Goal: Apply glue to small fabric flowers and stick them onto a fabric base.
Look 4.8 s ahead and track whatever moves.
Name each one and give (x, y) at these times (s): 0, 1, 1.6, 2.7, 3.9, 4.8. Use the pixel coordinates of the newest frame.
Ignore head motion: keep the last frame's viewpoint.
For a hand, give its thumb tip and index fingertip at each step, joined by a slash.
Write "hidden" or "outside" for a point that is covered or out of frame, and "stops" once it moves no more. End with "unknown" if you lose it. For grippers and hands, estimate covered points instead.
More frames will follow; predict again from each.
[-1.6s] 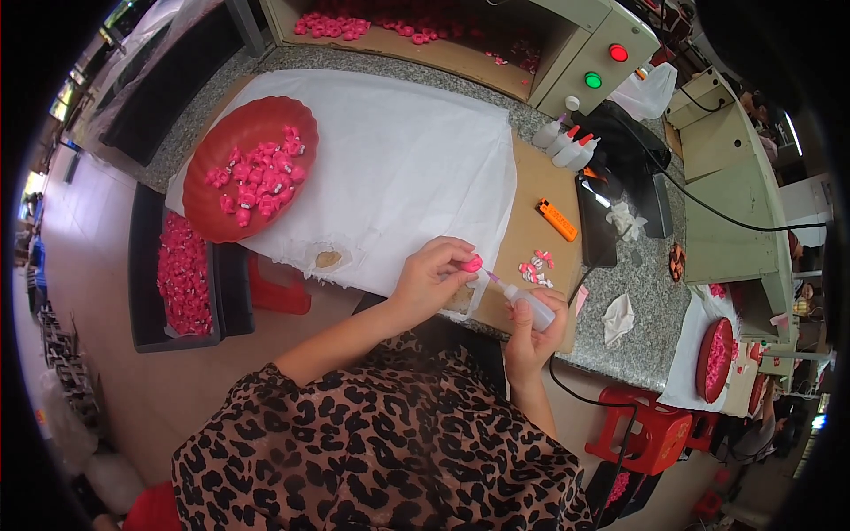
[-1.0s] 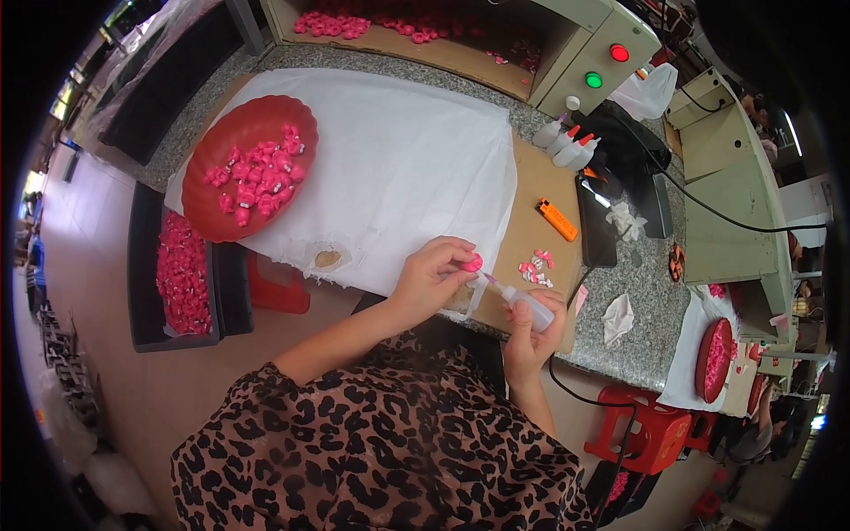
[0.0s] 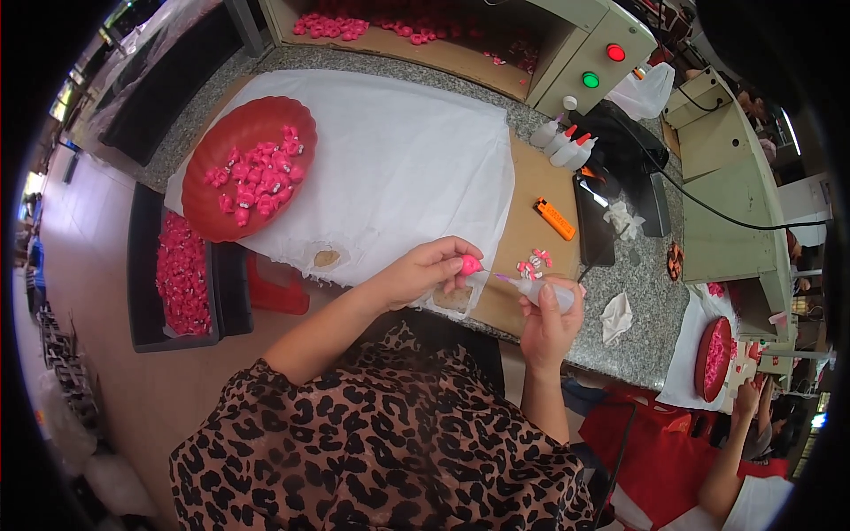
translucent glue bottle: (546, 293) (539, 300) (537, 305) (532, 310) (529, 312) (524, 317)
left hand: (465, 264)/(482, 262) (464, 271)/(486, 271) (467, 273)/(484, 272) (467, 272)/(480, 266) (467, 281)/(472, 266) (467, 282)/(468, 269)
right hand: (550, 289)/(549, 284) (533, 295)/(541, 289) (530, 300)/(540, 294) (523, 306)/(536, 300) (520, 308)/(533, 304) (515, 313)/(530, 307)

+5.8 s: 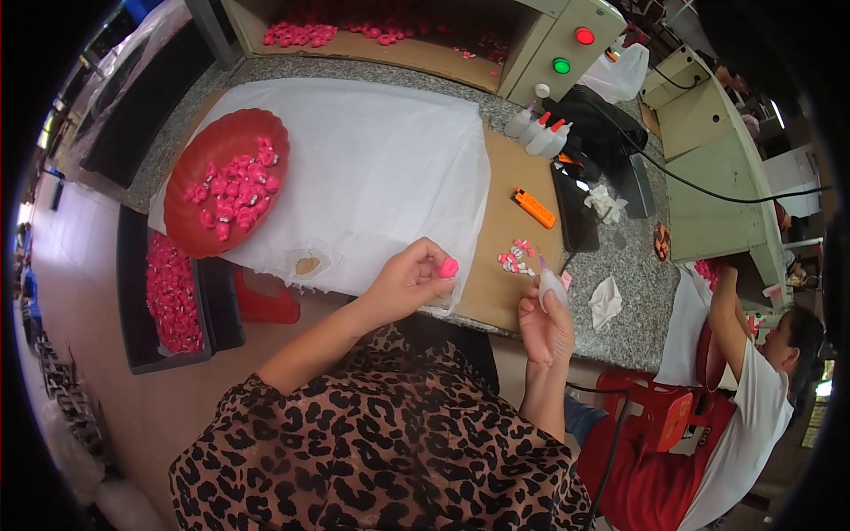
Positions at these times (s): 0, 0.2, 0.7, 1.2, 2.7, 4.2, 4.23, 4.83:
translucent glue bottle: (551, 289) (562, 289) (557, 277) (549, 277) (491, 304) (477, 314) stops
small pink figure: (448, 268) (451, 265) (464, 275) (467, 273) (460, 275) (463, 279) stops
left hand: (452, 284)/(443, 270) (454, 283)/(446, 270) (467, 288)/(472, 267) (467, 289)/(478, 269) (465, 282)/(471, 271) (459, 276)/(478, 283) (458, 276)/(477, 283) (472, 289)/(480, 297)
right hand: (552, 295)/(548, 273) (560, 297)/(562, 279) (543, 272)/(545, 271) (534, 275)/(539, 274) (478, 291)/(477, 283) (485, 279)/(465, 284) (484, 279)/(465, 284) (482, 286)/(468, 297)

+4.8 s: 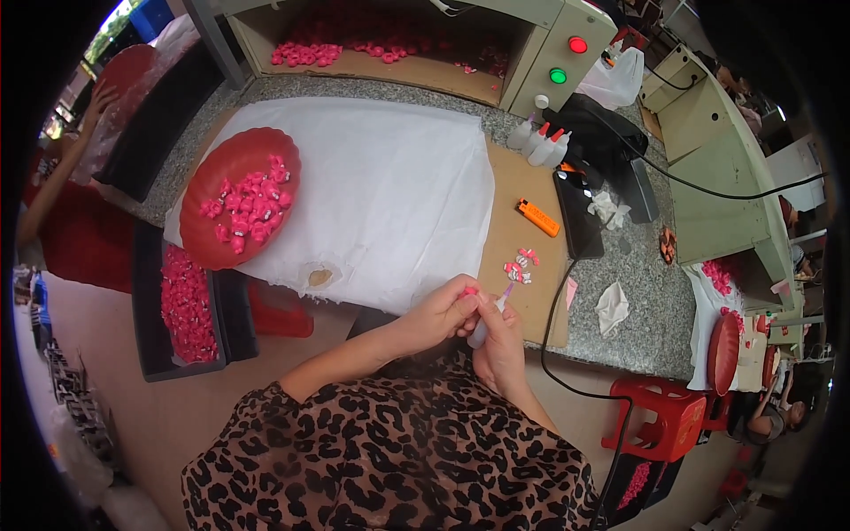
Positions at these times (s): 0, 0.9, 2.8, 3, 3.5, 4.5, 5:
translucent glue bottle: (483, 328) (485, 322) (559, 280) (560, 279) (564, 281) (555, 282) (550, 265)
handful of pink figures: hidden hidden hidden hidden hidden (456, 156) (457, 206)
left hand: (479, 299)/(487, 306) (477, 299)/(484, 288) (421, 65)/(410, 57) (440, 61)/(427, 44) (447, 47)/(436, 28) (466, 167)/(462, 155) (456, 221)/(466, 192)
right hand: (488, 296)/(475, 307) (487, 288)/(476, 299) (565, 261)/(547, 254) (565, 263)/(549, 255) (568, 280)/(545, 277) (564, 271)/(544, 270) (570, 253)/(552, 241)

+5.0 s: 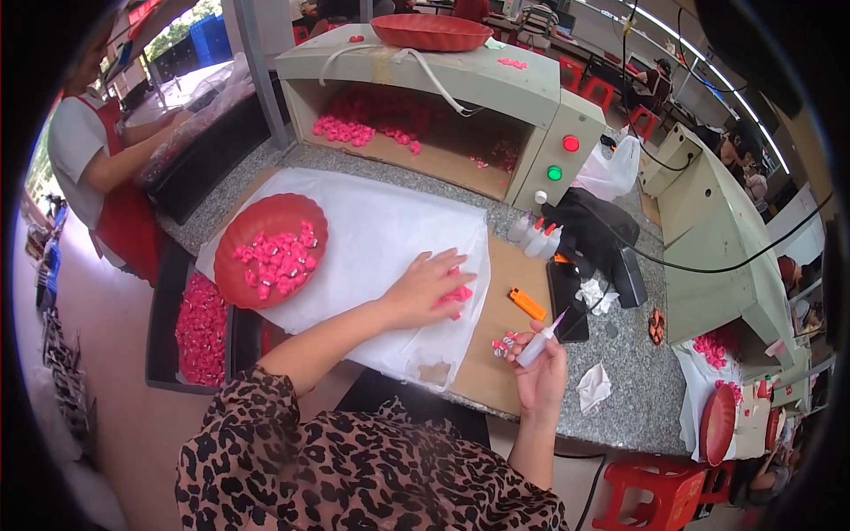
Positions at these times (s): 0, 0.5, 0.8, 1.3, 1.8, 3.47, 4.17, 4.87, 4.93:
translucent glue bottle: (534, 348) (525, 380) (504, 375) (476, 382) (501, 376) (512, 387) (520, 382) (527, 378) (527, 378)
small pink figure: hidden hidden (431, 302) (457, 365) (471, 363) hidden (466, 351) stops
left hand: (455, 304)/(465, 279) (442, 308)/(442, 289) (432, 314)/(434, 300) (459, 374)/(473, 364) (469, 370)/(478, 359) unknown
right hand: (553, 337)/(538, 326) (543, 371)/(529, 362) (522, 369)/(511, 361) (495, 374)/(483, 369) (518, 378)/(506, 362) (506, 385)/(516, 381) unknown

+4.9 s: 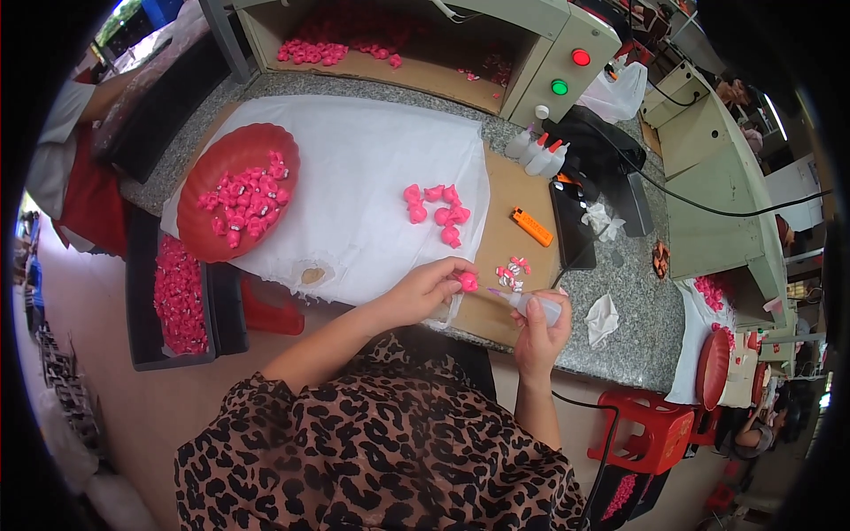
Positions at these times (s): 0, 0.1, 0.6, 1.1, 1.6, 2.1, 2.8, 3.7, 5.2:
translucent glue bottle: (537, 308) (537, 308) (533, 310) (532, 311) (530, 312) (529, 315) (524, 316) (555, 306) (512, 300)
left hand: (461, 291)/(476, 278) (462, 290)/(477, 277) (463, 290)/(476, 277) (463, 288)/(476, 277) (462, 290)/(475, 275) (462, 289)/(474, 275) (463, 296)/(465, 279) (465, 299)/(457, 283) (463, 287)/(473, 279)
right hand: (536, 302)/(540, 299) (535, 303)/(539, 300) (529, 305)/(534, 302) (529, 306)/(534, 303) (526, 307)/(533, 305) (523, 310)/(531, 308) (518, 311)/(527, 309) (551, 309)/(553, 289) (486, 293)/(486, 289)

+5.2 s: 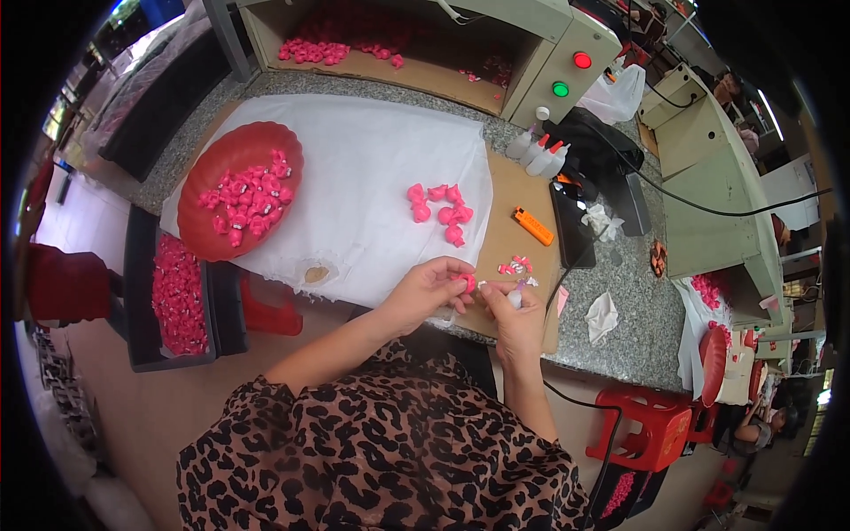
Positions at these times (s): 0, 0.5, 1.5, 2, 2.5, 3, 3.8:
translucent glue bottle: (514, 299) (502, 302) (494, 302) (493, 299) (485, 297) (498, 302) (499, 304)
left hand: (466, 286)/(475, 278) (468, 292)/(474, 282) (460, 306)/(473, 294) (466, 292)/(478, 292) (465, 287)/(468, 294) (476, 294)/(485, 298) (479, 297)/(489, 299)
right hand: (488, 292)/(488, 287) (481, 294)/(480, 292) (475, 294)/(471, 290) (474, 289)/(465, 291) (471, 283)/(458, 293) (479, 292)/(470, 293) (485, 290)/(475, 295)

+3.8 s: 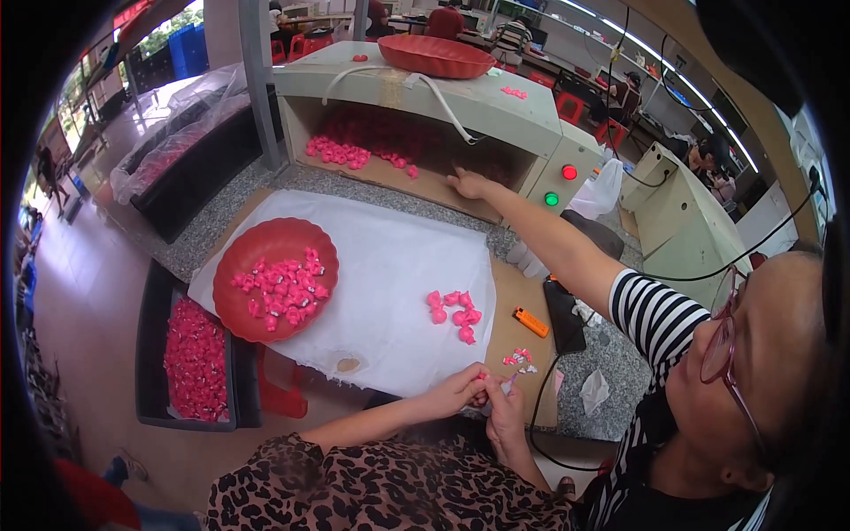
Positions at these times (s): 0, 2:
left hand: (487, 385)/(495, 387) (471, 374)/(472, 382)
right hand: (493, 379)/(484, 383) (477, 374)/(466, 383)

